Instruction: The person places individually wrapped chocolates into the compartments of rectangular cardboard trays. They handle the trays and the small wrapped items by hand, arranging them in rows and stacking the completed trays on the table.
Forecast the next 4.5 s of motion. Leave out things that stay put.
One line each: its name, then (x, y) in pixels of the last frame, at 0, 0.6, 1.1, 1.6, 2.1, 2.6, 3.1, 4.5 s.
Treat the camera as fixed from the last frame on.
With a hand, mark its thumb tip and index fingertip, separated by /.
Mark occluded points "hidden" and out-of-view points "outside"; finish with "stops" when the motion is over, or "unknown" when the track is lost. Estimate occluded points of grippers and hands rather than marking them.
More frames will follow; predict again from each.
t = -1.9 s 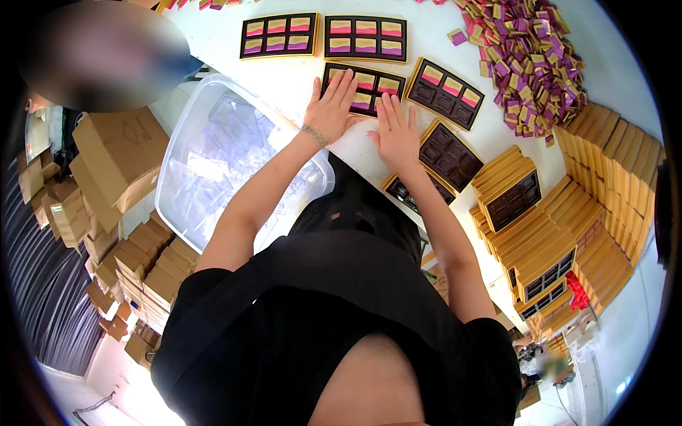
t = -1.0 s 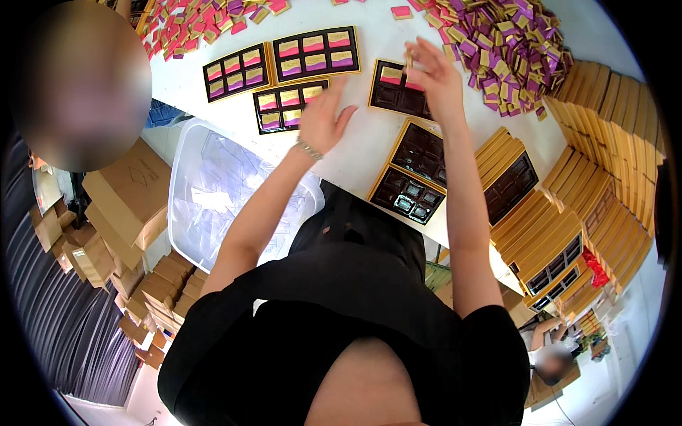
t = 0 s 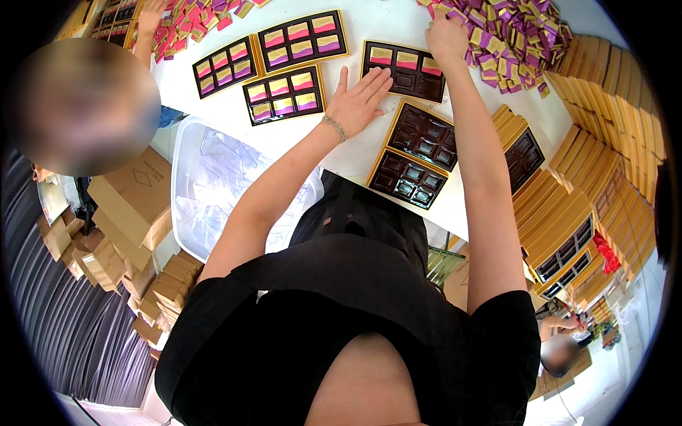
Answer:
gold six-compartment tray: (403, 71) (395, 72) (383, 74) (382, 68) (391, 58) (371, 34) (335, 31) (333, 31)
gold six-compartment tray: (424, 135) (424, 135) (424, 135) (424, 135) (424, 135) (428, 133) (398, 90) (409, 90)
gold six-compartment tray: (407, 179) (407, 179) (407, 179) (407, 179) (407, 179) (407, 179) (383, 139) (389, 139)
purple and gold chocolate: (353, 59) (310, 45) stops
purple and gold chocolate: (440, 13) (396, 84) hidden hidden hidden hidden hidden (336, 39)
purple and gold chocolate: hidden hidden (450, 61) (414, 79) (407, 60) (399, 42) (356, 35) (361, 35)
left hand: (381, 110)/(390, 81) (391, 117)/(400, 85) (380, 108)/(396, 85) (394, 94)/(391, 53) (400, 82)/(400, 44) (379, 52)/(377, 17) (343, 50)/(333, 14) (393, 103)/(410, 78)
right hand: (432, 27)/(440, 16) (433, 81)/(438, 77) (443, 68)/(453, 51) (406, 82)/(424, 70) (406, 90)/(423, 63) (409, 110)/(433, 86) (389, 101)/(401, 81) (421, 117)/(421, 101)

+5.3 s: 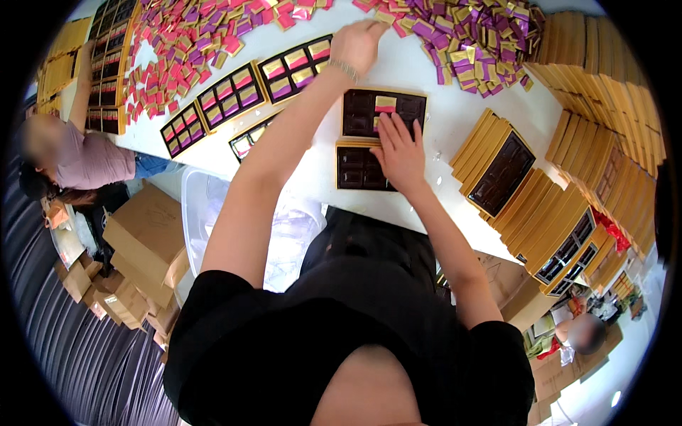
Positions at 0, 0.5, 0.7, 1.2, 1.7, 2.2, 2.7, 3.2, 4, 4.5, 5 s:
pink and gold chocolate: (384, 18) (390, 45) (367, 94) (358, 101) (357, 110) stops
purple and gold chocolate: hidden (426, 27) (424, 38) (371, 119) (354, 123) (355, 126) stops
pink and gold chocolate: hidden hidden (390, 35) (390, 35) (393, 35) (418, 92) (413, 104) (407, 117) stops
pink and gold chocolate: hidden hidden hidden hidden hidden hidden hidden hidden (378, 73) (353, 139) (349, 161)
left hand: (381, 36)/(385, 26) (381, 49)/(392, 35) (352, 98)/(373, 92) (334, 114)/(354, 89) (398, 34)/(393, 25) (417, 97)/(418, 81) (406, 132)/(420, 104) (384, 68)/(393, 39) (368, 67)/(371, 53) (346, 138)/(349, 124) (348, 157)/(339, 162)
right hand: (374, 150)/(382, 128) (423, 33)/(422, 20) (424, 45)/(430, 30) (369, 122)/(379, 117) (348, 143)/(348, 125) (348, 133)/(345, 121) (355, 160)/(351, 144) (371, 134)/(369, 120) (412, 124)/(420, 121) (407, 130)/(411, 120) (393, 151)/(400, 134)

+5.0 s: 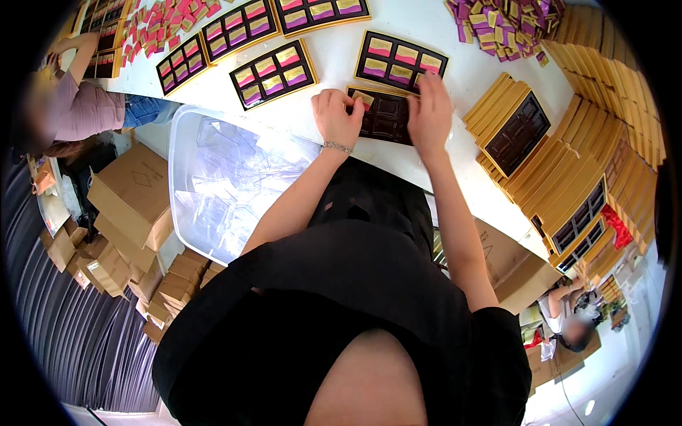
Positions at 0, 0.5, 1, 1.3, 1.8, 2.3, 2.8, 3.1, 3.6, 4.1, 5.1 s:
pink and gold chocolate: hidden hidden hidden hidden (337, 21) (366, 89) (393, 111) (390, 111) (396, 96) stops
pink and gold chocolate: hidden hidden hidden hidden hidden (421, 12) (436, 63) (418, 108) (414, 111) (420, 100) (420, 100)
left hand: (360, 99)/(350, 103) (356, 102)/(345, 97) outside outside (335, 19)/(331, 12) (362, 93)/(358, 85) (388, 120)/(391, 109) (387, 110)/(390, 93) (387, 143)/(390, 104) (438, 61)/(444, 42) (414, 23)/(409, 16)
right hand: (409, 98)/(419, 80) (370, 132)/(369, 104) outside outside (389, 5)/outside (417, 10)/(422, 2) (450, 56)/(448, 51) (426, 111)/(416, 102) (392, 140)/(409, 112) (471, 31)/(492, 25) (476, 35)/(489, 32)

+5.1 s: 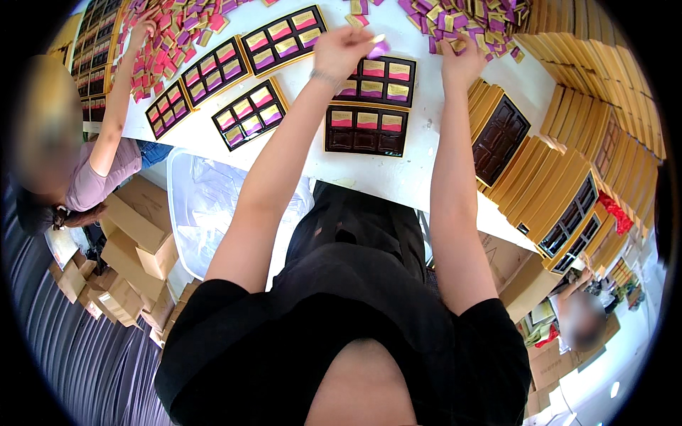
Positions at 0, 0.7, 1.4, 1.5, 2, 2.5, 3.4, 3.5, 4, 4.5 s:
purple and gold chocolate: (377, 47) (342, 141) (342, 133) (340, 132) (343, 137) stops
purple and gold chocolate: (453, 47) (394, 140) (386, 136) (386, 137) (369, 146) (365, 142) (371, 139) (371, 139) (368, 142) (366, 146)
purple and gold chocolate: hidden (393, 146) (409, 134) (409, 138) (394, 158) (399, 147) (394, 138) (393, 139) hidden hidden
left hand: (375, 44)/(370, 37) (340, 154)/(343, 141) (344, 134)/(346, 123) (336, 129)/(336, 122) (339, 144)/(332, 144) (364, 151)/(356, 135) (362, 161)/(371, 137) (361, 161)/(371, 137) (367, 163)/(374, 134) (339, 157)/(311, 135)
right hand: (442, 42)/(455, 35) (414, 135)/(400, 122) (398, 133)/(397, 123) (396, 135)/(397, 126) (380, 154)/(380, 149) (397, 144)/(396, 134) (384, 169)/(391, 143) (388, 168)/(390, 142) (387, 152)/(390, 129) (373, 142)/(378, 108)

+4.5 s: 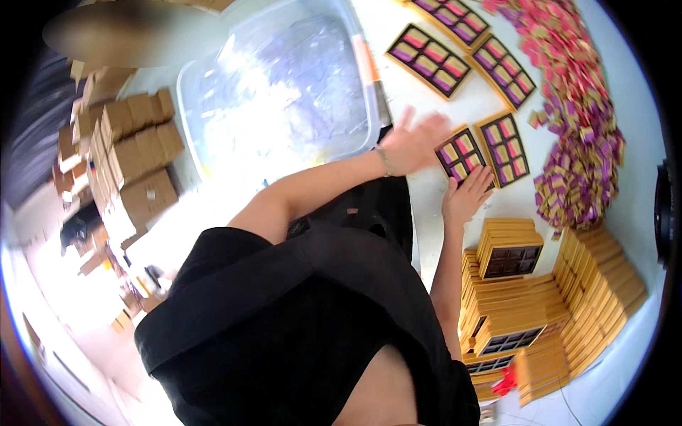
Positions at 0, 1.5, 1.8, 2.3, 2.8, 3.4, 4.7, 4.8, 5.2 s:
gold six-compartment tray: (428, 61) (428, 61) (428, 61) (428, 61) (428, 61) (428, 61) (418, 92) (420, 109) (418, 127)
gold six-compartment tray: (461, 157) (461, 157) (461, 157) (459, 170) (456, 165) (452, 200) (449, 208) stops
clear plastic lid: hidden (471, 173) (463, 160) (459, 169) (457, 165) (451, 199) (449, 208) stops
clear plastic lid: hidden hidden hidden hidden hidden hidden (419, 93) (421, 110) (418, 128)
left hand: (426, 155)/(436, 123) (442, 131)/(447, 119) (455, 131)/(458, 125) (453, 141)/(451, 129) (449, 147)/(451, 134) (314, 67)/(307, 49) (393, 53)/(372, 29) (356, 48)/(346, 31) (303, 31)/(311, 29)
right hand: (451, 175)/(480, 165) (448, 204)/(489, 181) (447, 189)/(483, 158) (440, 193)/(480, 164) (438, 187)/(478, 163) (432, 215)/(475, 201) (409, 115)/(424, 75) (410, 130)/(427, 90) (397, 142)/(436, 102)

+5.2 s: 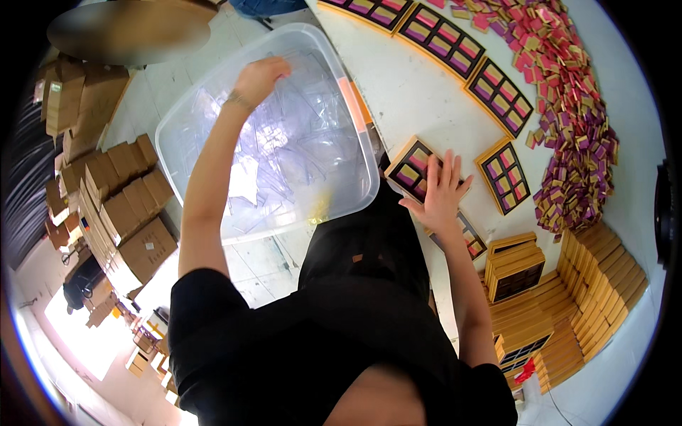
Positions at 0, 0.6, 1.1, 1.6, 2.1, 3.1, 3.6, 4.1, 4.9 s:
gold six-compartment tray: (420, 173) (431, 182) (431, 182) (431, 182) (431, 182) (431, 182) (431, 182) (431, 182) (456, 243)
gold six-compartment tray: (503, 176) (503, 176) (503, 176) (506, 168) (495, 180) (496, 176) (495, 178) (492, 180) (459, 251)
clear plastic lid: hidden (516, 183) (503, 168) (503, 166) (491, 179) (492, 174) (491, 176) (489, 177) (458, 250)
clear plastic lid: (420, 173) (431, 182) (431, 182) (431, 182) (431, 182) (431, 182) (431, 182) (431, 182) hidden
left hand: (283, 76)/(291, 72) (480, 125)/(479, 116) (499, 151)/(491, 133) (499, 152)/(489, 130) (500, 143)/(494, 141) (499, 145)/(494, 143) (496, 147)/(501, 130) (470, 153)/(463, 136) (455, 234)/(452, 214)
right hand: (401, 192)/(438, 149) (502, 216)/(538, 189) (503, 197)/(522, 162) (499, 196)/(529, 164) (525, 176)/(520, 173) (494, 202)/(522, 173) (509, 179)/(525, 172) (506, 190)/(524, 188) (462, 264)/(464, 258)

